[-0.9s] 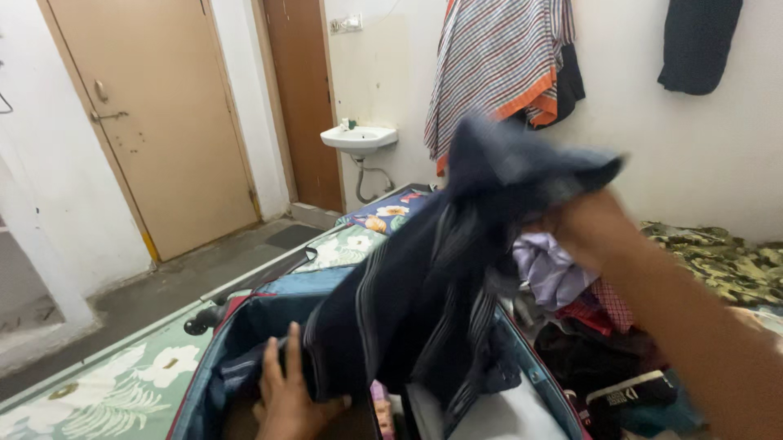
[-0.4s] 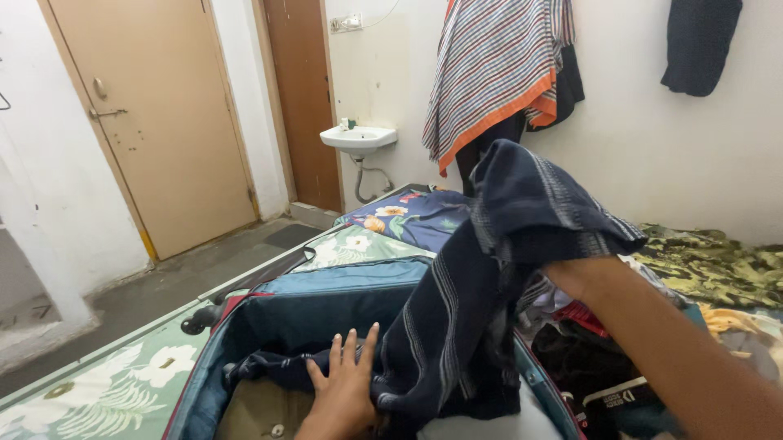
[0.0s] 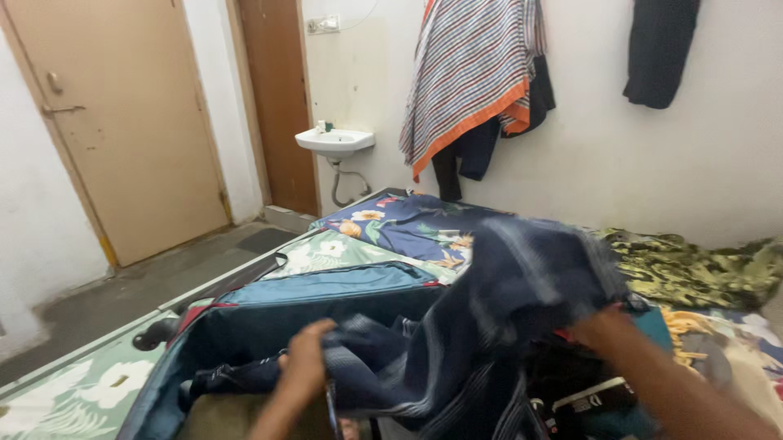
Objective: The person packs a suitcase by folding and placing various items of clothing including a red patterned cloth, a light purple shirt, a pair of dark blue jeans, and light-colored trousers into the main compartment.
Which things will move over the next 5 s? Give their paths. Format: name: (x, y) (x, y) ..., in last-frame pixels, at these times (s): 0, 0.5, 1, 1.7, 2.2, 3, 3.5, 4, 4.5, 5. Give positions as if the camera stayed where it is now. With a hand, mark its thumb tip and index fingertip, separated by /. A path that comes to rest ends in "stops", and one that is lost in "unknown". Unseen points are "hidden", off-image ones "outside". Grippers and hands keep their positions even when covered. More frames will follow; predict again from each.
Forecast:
navy cloth with white stripes: (477, 324) (401, 352) (471, 256) (552, 270) (573, 281) stops
light gray folded trousers: (442, 394) (442, 394) (442, 394) (442, 394) (442, 394) (442, 394) (448, 396) (448, 395) (461, 396) (488, 373)
left hand: (329, 343)/(332, 321) (380, 294)/(377, 276) (315, 348)/(303, 317) (289, 410)/(293, 386) (318, 421)/(296, 384) (311, 430)/(290, 387) (329, 428)/(338, 396) (414, 433)/(384, 399) (418, 424)/(372, 384) (419, 422)/(393, 408)
right hand: (495, 237)/(488, 227) (410, 372)/(394, 357) (534, 218)/(531, 201) (559, 281)/(577, 250) (524, 311)/(542, 276) outside/(394, 402) (434, 419)/(435, 411) (434, 407)/(436, 406) (495, 366)/(487, 367) (545, 305)/(506, 314)

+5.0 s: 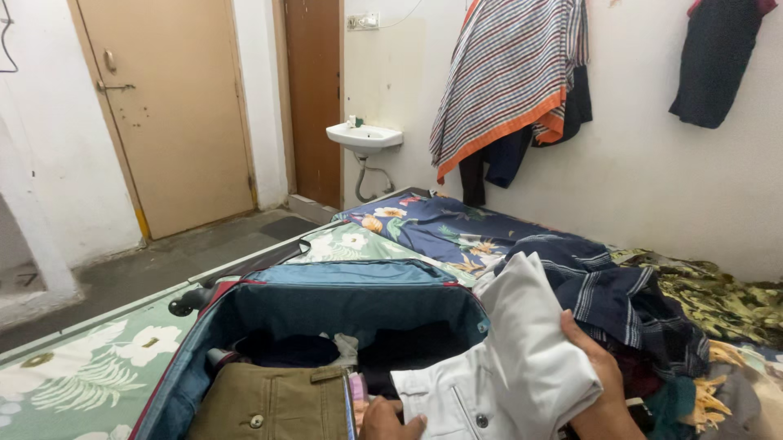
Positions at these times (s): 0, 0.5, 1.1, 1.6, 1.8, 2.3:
light gray folded trousers: (502, 373) (484, 328) (385, 329) (325, 406) (312, 403) (330, 401)
left hand: (428, 415)/(402, 399) (400, 395)/(396, 407) (266, 341)/(261, 329) (231, 367)/(217, 352) (195, 354)/(224, 351) (232, 388)/(230, 353)
right hand: (565, 312)/(524, 318) (559, 236)/(517, 240) (496, 264)/(472, 266) (425, 392)/(435, 382) outside/(325, 402) (322, 402)/(322, 386)

